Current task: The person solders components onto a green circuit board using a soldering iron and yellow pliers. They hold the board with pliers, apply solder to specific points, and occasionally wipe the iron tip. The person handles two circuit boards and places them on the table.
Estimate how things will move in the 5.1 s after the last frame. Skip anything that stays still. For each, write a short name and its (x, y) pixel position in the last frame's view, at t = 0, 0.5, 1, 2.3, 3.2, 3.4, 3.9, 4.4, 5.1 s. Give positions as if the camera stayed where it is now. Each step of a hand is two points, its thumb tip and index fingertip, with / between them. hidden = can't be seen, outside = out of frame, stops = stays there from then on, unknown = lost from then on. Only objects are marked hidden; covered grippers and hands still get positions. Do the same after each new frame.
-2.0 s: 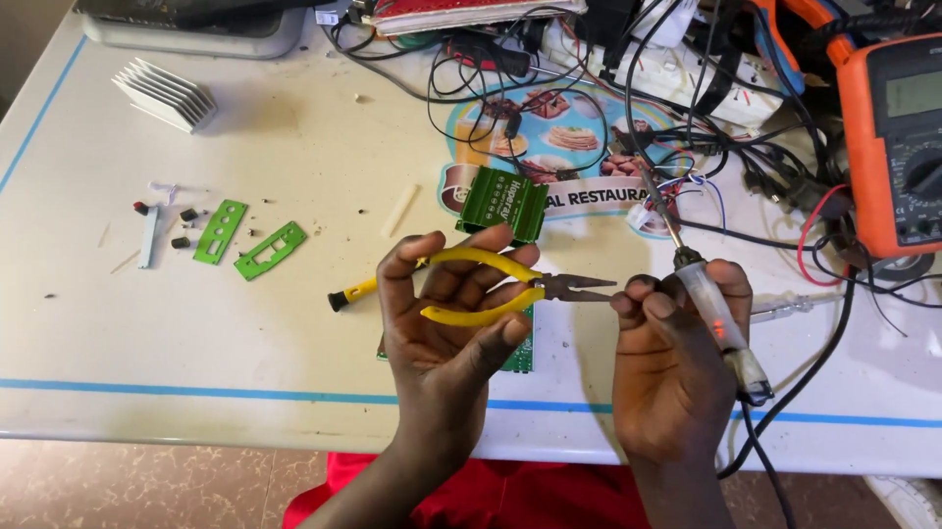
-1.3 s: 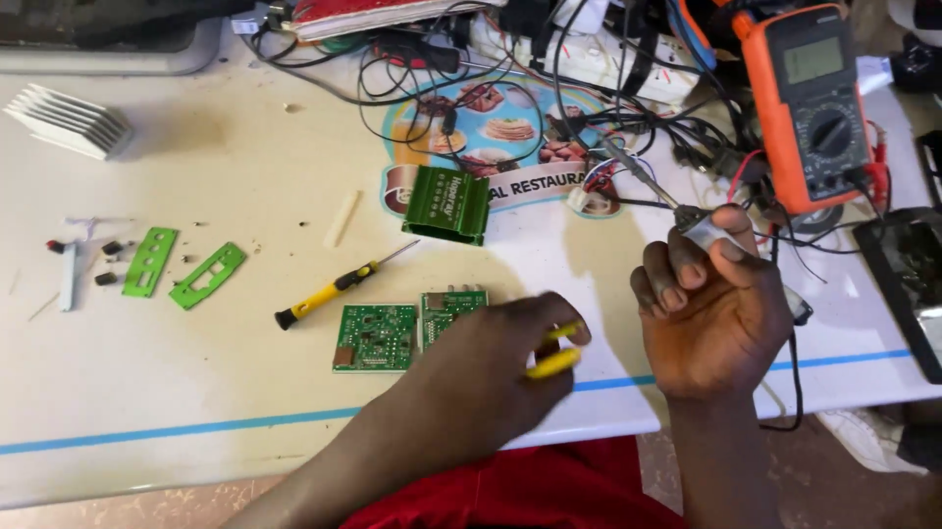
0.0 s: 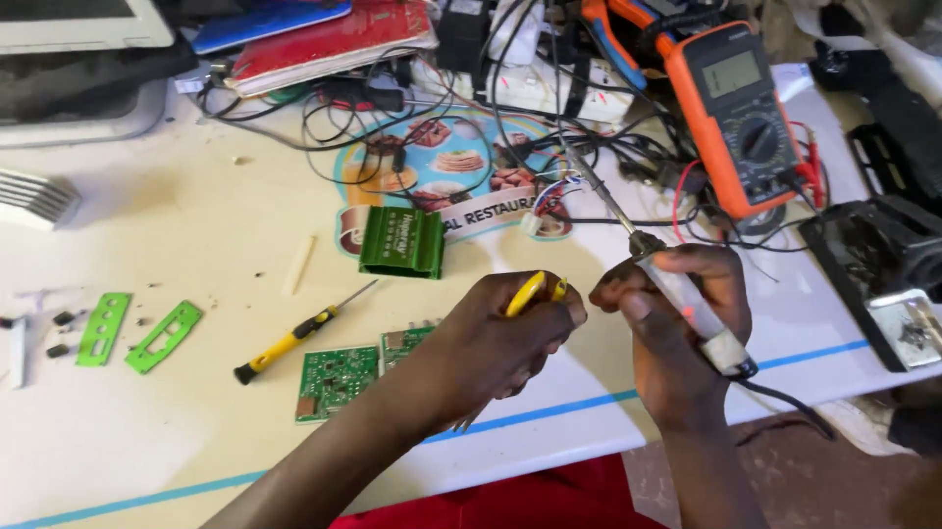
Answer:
yellow-handled pliers: (527, 304) (498, 321) (418, 346) (454, 347) (479, 341) (488, 334) (501, 328) (518, 337) (522, 347)
soldering iron: (658, 264) (591, 300) (542, 323) (600, 311) (701, 303) (699, 309) stops
left hand: (577, 310)/(570, 325) (533, 323)/(517, 354) (428, 400)/(429, 285) (496, 401)/(436, 299) (533, 387)/(462, 294) (543, 379)/(466, 288) (561, 364)/(481, 281) (583, 363)/(504, 298) (580, 367)/(508, 312)
right hand: (635, 302)/(664, 268) (561, 339)/(590, 308) (529, 356)/(527, 328) (593, 334)/(599, 308) (690, 326)/(717, 308) (685, 328)/(715, 317) stops

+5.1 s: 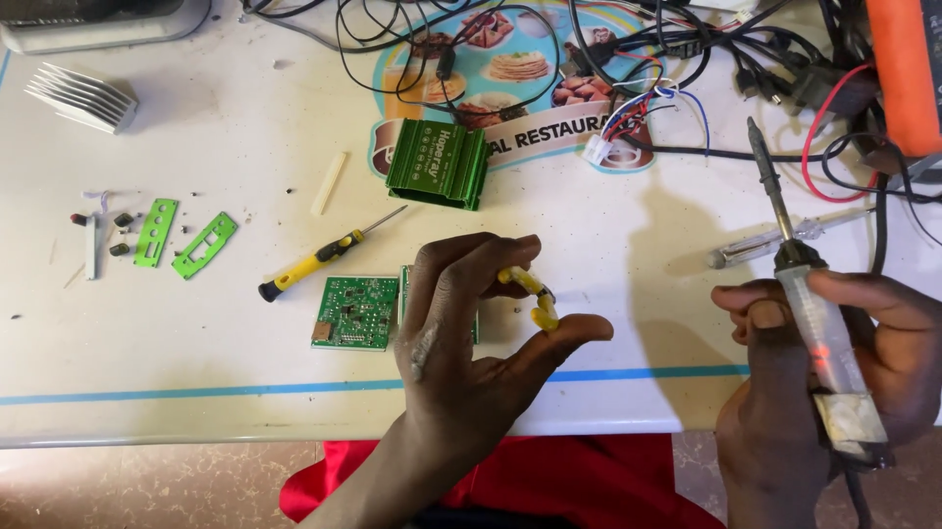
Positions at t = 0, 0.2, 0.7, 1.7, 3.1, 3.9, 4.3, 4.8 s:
yellow-handled pliers: (534, 294) (533, 291) (428, 279) (312, 308) (250, 528) (338, 290) (355, 296) (353, 308)
soldering iron: (802, 279) (804, 277) (775, 291) (480, 255) (528, 242) (618, 339) (605, 375) (572, 380)
green circuit board with connectors: (439, 307) (439, 307) (439, 307) (414, 306) hidden (429, 308) stops
left hand: (607, 327)/(522, 248) (603, 329)/(522, 246) (501, 310)/(406, 232) (348, 382)/(308, 245) (359, 510)/(283, 426) (398, 349)/(335, 221) (409, 356)/(354, 233) (412, 364)/(347, 247)
right hand: (771, 293)/(831, 288) (777, 291)/(834, 287) (756, 320)/(817, 294) (453, 351)/(461, 244) (493, 309)/(534, 233) (654, 342)/(640, 350) (619, 385)/(623, 359) (576, 383)/(577, 361)

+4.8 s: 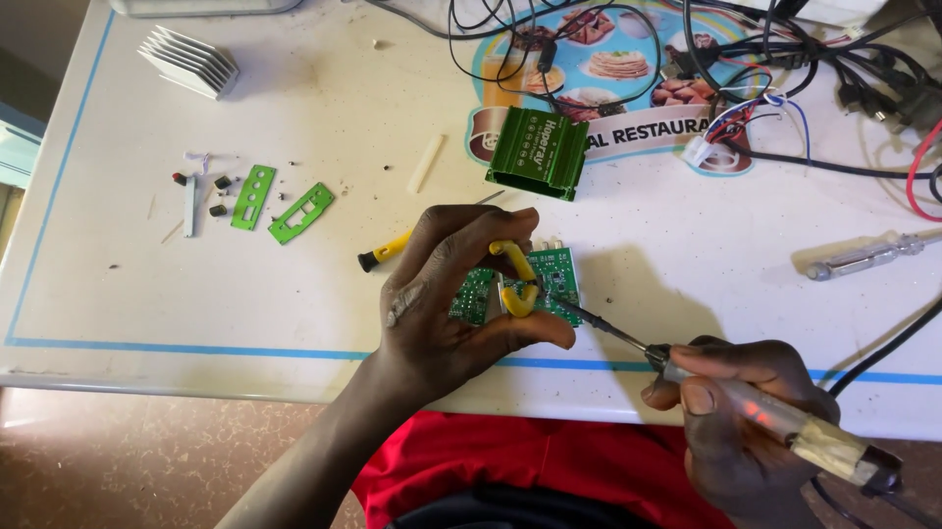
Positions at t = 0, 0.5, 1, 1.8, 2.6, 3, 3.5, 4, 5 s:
yellow-handled pliers: (518, 278) (516, 279) (520, 284) (548, 335) (544, 322) (535, 322) stops
soldering iron: (684, 370) (683, 371) (677, 372) (674, 372) (670, 372) (670, 373) stops
left hand: (568, 336)/(524, 218) (572, 335)/(520, 219) (571, 336)/(523, 223) (596, 377)/(554, 281) (590, 370)/(539, 272) (582, 369)/(526, 271) (575, 371)/(519, 270) (579, 369)/(522, 272) (581, 368)/(528, 267)
right hand: (694, 373)/(686, 353) (693, 377)/(686, 354) (685, 377)/(680, 351) (677, 379)/(680, 360) (678, 383)/(677, 363) (679, 385)/(679, 365) (680, 393)/(680, 368) (676, 393)/(676, 370) (672, 396)/(671, 370)

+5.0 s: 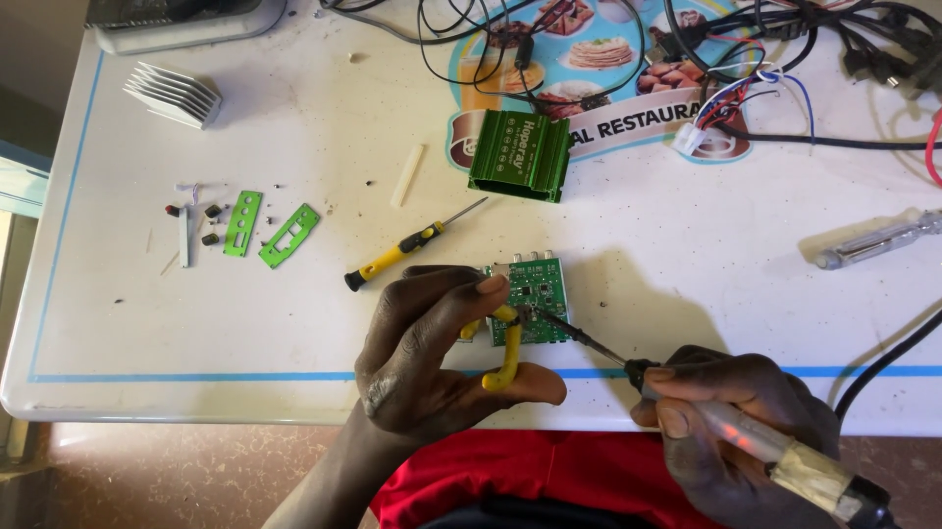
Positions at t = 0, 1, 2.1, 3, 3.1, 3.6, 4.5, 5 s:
soldering iron: (662, 388) (665, 389) (664, 388) (670, 387) (670, 387) (664, 386) (663, 385) (700, 360)
left hand: (560, 385)/(492, 287) (564, 386)/(492, 292) (566, 388)/(498, 294) (569, 388)/(506, 294) (569, 388)/(506, 294) (569, 388)/(506, 294) (572, 389)/(514, 300) (574, 388)/(505, 288)
right hand: (666, 406)/(666, 376) (668, 411)/(666, 381) (666, 411)/(667, 376) (676, 410)/(677, 374) (675, 409)/(674, 376) (664, 406)/(664, 379) (663, 406)/(665, 373) (722, 361)/(711, 336)

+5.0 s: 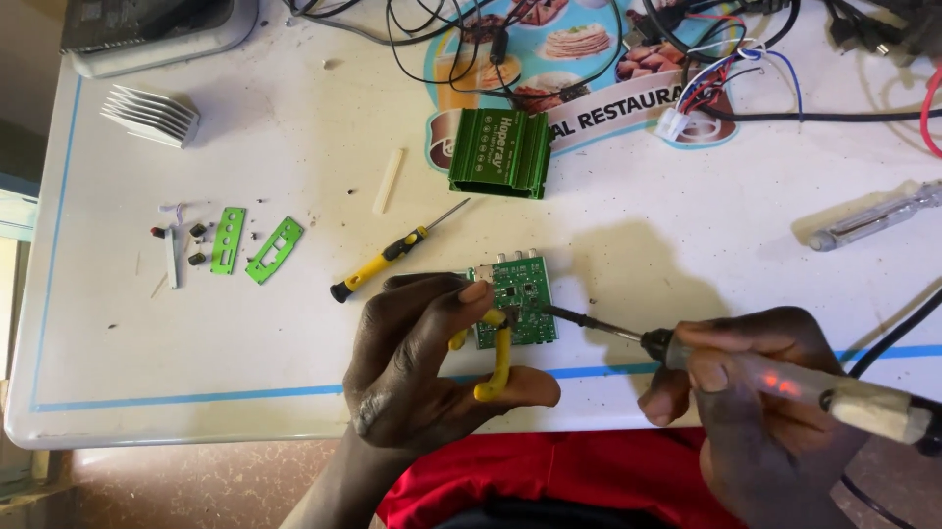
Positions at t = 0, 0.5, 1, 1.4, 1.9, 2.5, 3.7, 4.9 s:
yellow-handled pliers: (497, 344) (498, 345) (500, 346) (499, 345) (499, 344) (496, 347) (336, 319) (383, 293)
soldering iron: (684, 353) (657, 367) (652, 369) (658, 369) (649, 373) (676, 359) (569, 297) (649, 262)
green circuit board with connectors: (512, 301) (512, 301) (512, 301) (512, 301) (512, 301) (512, 301) (507, 299) (549, 288)
left hand: (553, 391)/(472, 294) (555, 392)/(474, 296) (556, 391)/(476, 297) (556, 392)/(480, 299) (558, 390)/(478, 297) (555, 394)/(476, 302) (357, 326)/(281, 217) (408, 293)/(350, 239)
right hand: (705, 354)/(696, 328) (676, 374)/(668, 346) (672, 374)/(667, 348) (679, 373)/(674, 349) (670, 380)/(668, 356) (705, 361)/(698, 343) (556, 345)/(541, 292) (575, 349)/(628, 266)

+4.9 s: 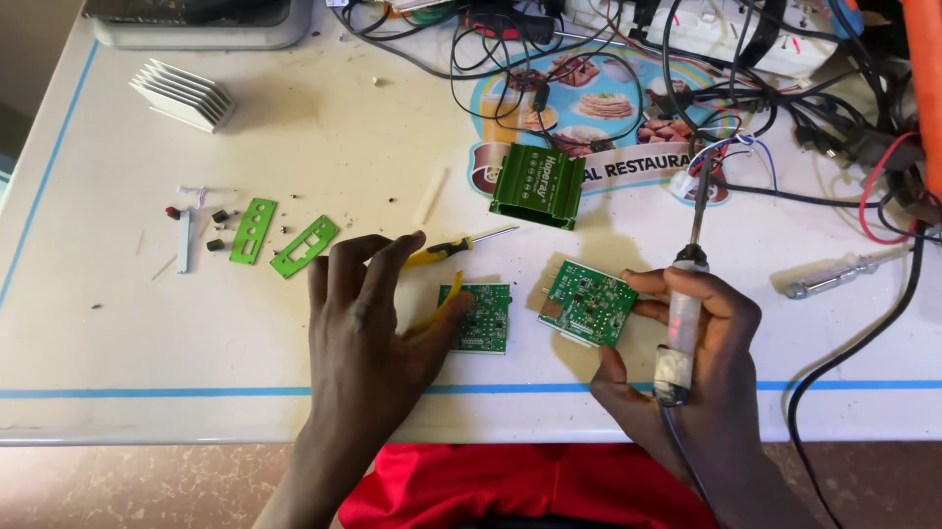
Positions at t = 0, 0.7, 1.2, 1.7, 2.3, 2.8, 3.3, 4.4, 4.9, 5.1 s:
yellow-handled pliers: (427, 294) (398, 324) stops
soldering iron: (687, 284) (801, 248) (761, 227) (823, 236) (762, 335) (761, 334) (761, 336) (777, 348) (769, 361) (759, 362)
green circuit board with connectors: (587, 303) (633, 306) (616, 282) (600, 264) (556, 226) (563, 228) stops
left hand: (463, 294)/(417, 237) (645, 365)/(626, 255) (624, 299)/(601, 258) (583, 260)/(565, 235) (546, 241)/(521, 216) (554, 259)/(524, 235) stops
right hand: (610, 357)/(673, 285) (811, 257)/(716, 244) (686, 298)/(771, 224) (848, 280)/(858, 212) (769, 347)/(770, 322) (771, 345)/(771, 324) (766, 348)/(773, 323) (776, 317)/(799, 347) (764, 328)/(758, 328) (757, 357)/(778, 345)

